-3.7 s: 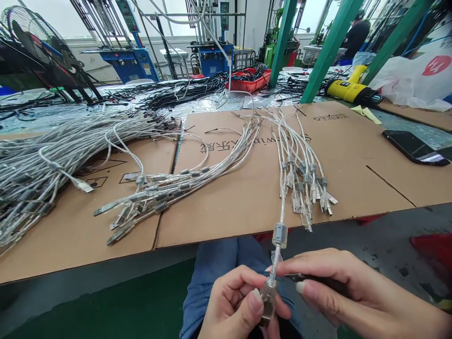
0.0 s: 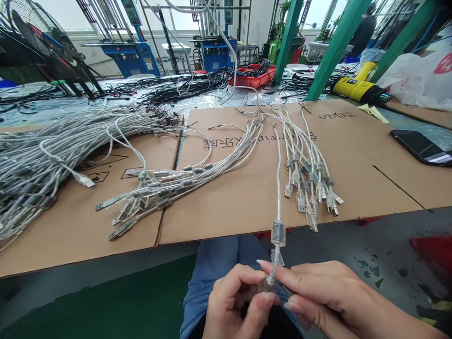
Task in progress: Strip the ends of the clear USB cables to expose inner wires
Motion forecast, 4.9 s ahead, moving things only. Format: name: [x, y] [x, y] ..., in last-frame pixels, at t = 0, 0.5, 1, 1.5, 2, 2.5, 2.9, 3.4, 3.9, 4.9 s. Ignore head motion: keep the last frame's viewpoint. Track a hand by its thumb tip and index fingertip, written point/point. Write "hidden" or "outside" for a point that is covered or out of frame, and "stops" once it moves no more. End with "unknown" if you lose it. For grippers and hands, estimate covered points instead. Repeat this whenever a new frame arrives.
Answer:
clear USB cable with ferrite bead: [278, 234] [277, 234] [271, 228] [281, 238] [276, 235] [288, 242] [275, 235] [281, 241] [284, 243] [280, 240]
small black trimming tool: [300, 298] [312, 297] [323, 295] [322, 289] [328, 307] [324, 292] [325, 294] [308, 300] [305, 299] [321, 292]
left hand: [267, 293]/[272, 290] [266, 295]/[267, 295] [271, 303]/[269, 295] [277, 304]/[271, 296] [278, 312]/[275, 297] [282, 314]/[276, 299] [266, 304]/[267, 300] [266, 311]/[268, 302] [270, 315]/[270, 306] [263, 297]/[272, 295]
right hand: [288, 284]/[255, 280] [290, 290]/[270, 312] [283, 285]/[281, 286] [284, 275]/[285, 298] [287, 293]/[282, 294] [282, 280]/[292, 307] [315, 278]/[285, 263] [287, 306]/[270, 294] [296, 295]/[291, 319] [291, 301]/[285, 332]

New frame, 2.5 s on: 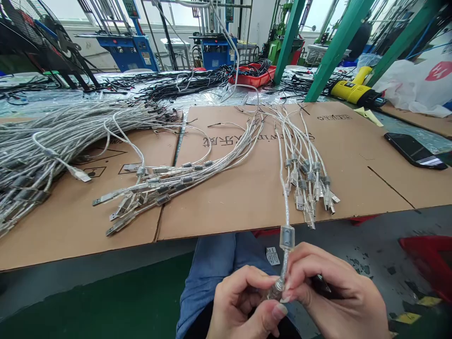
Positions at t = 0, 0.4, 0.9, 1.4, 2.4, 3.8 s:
clear USB cable with ferrite bead: [287, 237] [274, 231] [281, 237] [284, 239] [280, 235] [284, 236]
small black trimming tool: [321, 284] [323, 285] [307, 291] [303, 290] [319, 284] [320, 298]
left hand: [281, 305]/[275, 292] [266, 297]/[266, 293] [266, 303]/[267, 295] [269, 307]/[269, 299] [262, 290]/[271, 288] [263, 288]/[274, 293]
right hand: [281, 274]/[291, 298] [314, 271]/[284, 257] [288, 296]/[270, 286] [295, 286]/[290, 311] [291, 293]/[284, 322] [288, 300]/[269, 303]

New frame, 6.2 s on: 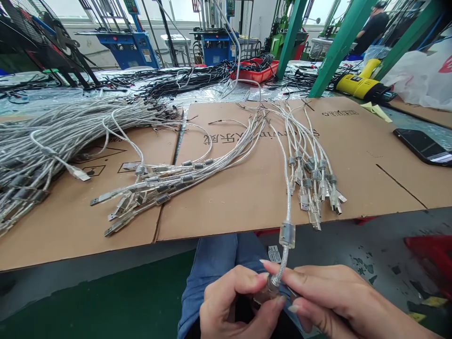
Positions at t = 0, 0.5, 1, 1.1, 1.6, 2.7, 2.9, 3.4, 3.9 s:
small black trimming tool: [305, 300] [306, 301] [308, 301] [314, 299] [316, 287] [323, 283] [314, 287] [309, 287] [306, 286]

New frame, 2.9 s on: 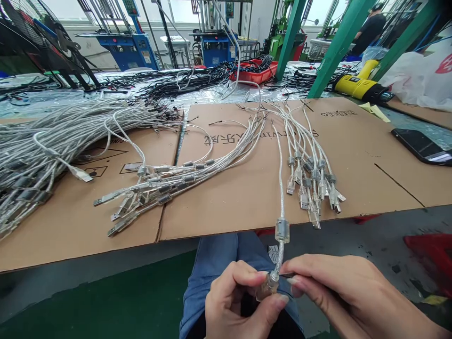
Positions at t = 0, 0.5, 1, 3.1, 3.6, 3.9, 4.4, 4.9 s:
clear USB cable with ferrite bead: [282, 230] [282, 231] [282, 229] [296, 233] [294, 229] [294, 229] [283, 223] [296, 230]
small black trimming tool: [314, 282] [309, 283] [307, 281] [336, 295] [344, 281] [324, 251] [334, 255] [328, 295]
left hand: [273, 303]/[264, 286] [273, 295]/[267, 285] [276, 291]/[268, 285] [284, 283]/[285, 289] [298, 290]/[268, 284] [306, 309]/[288, 292] [287, 289]/[290, 273] [304, 301]/[291, 282]
right hand: [301, 279]/[282, 294] [301, 269]/[285, 289] [305, 277]/[290, 292] [291, 282]/[302, 293] [308, 271]/[308, 283] [289, 247]/[305, 270] [312, 253]/[285, 241] [315, 290]/[293, 316]

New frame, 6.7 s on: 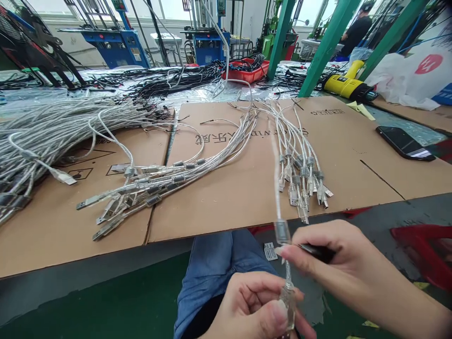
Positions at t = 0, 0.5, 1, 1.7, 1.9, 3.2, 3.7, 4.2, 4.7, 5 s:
clear USB cable with ferrite bead: [282, 232] [270, 224] [279, 228] [280, 230] stops
small black trimming tool: [316, 252] [304, 283] [302, 288] [298, 289] [299, 288] [309, 294] [298, 294] [296, 292] [304, 295] [297, 296]
left hand: [283, 309]/[298, 298] [275, 294]/[278, 271] [282, 297]/[278, 274] [280, 304]/[277, 276] [278, 307]/[274, 278] [280, 314]/[273, 288] [277, 308]/[276, 285] [272, 303]/[272, 281] [275, 308]/[273, 284] [274, 308]/[275, 287]
right hand: [274, 247]/[305, 285] [289, 282]/[275, 326] [291, 285]/[276, 300] [300, 286]/[267, 277] [286, 277]/[265, 288] [283, 282]/[284, 332] [283, 293]/[278, 318] [280, 289]/[266, 297] [281, 280]/[277, 326] [281, 296]/[270, 312]

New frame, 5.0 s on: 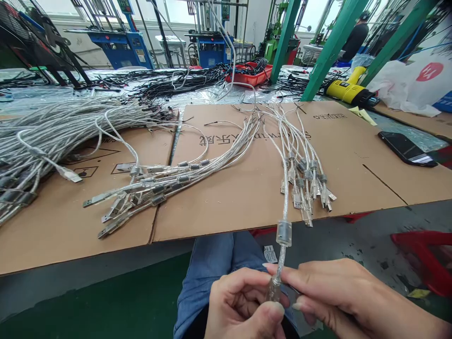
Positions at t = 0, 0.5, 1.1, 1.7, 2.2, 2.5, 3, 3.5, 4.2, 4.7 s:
small black trimming tool: [305, 297] [314, 298] [309, 303] [313, 299] [309, 299] [315, 300] [315, 302] [304, 300] [319, 289] [312, 287]
left hand: [282, 309]/[283, 287] [279, 308]/[283, 282] [279, 317]/[286, 294] [282, 317]/[282, 286] [284, 315]/[278, 281] [277, 313]/[279, 285] [277, 315]/[272, 284] [281, 314]/[284, 291] stops
right hand: [289, 296]/[277, 312] [289, 295]/outside [297, 300]/[280, 312] [294, 289]/[287, 334] [288, 290]/[278, 318] [291, 293]/[287, 336] [292, 288]/[283, 332] [295, 298]/[276, 309] [301, 283]/[292, 309] [308, 280]/[303, 323]

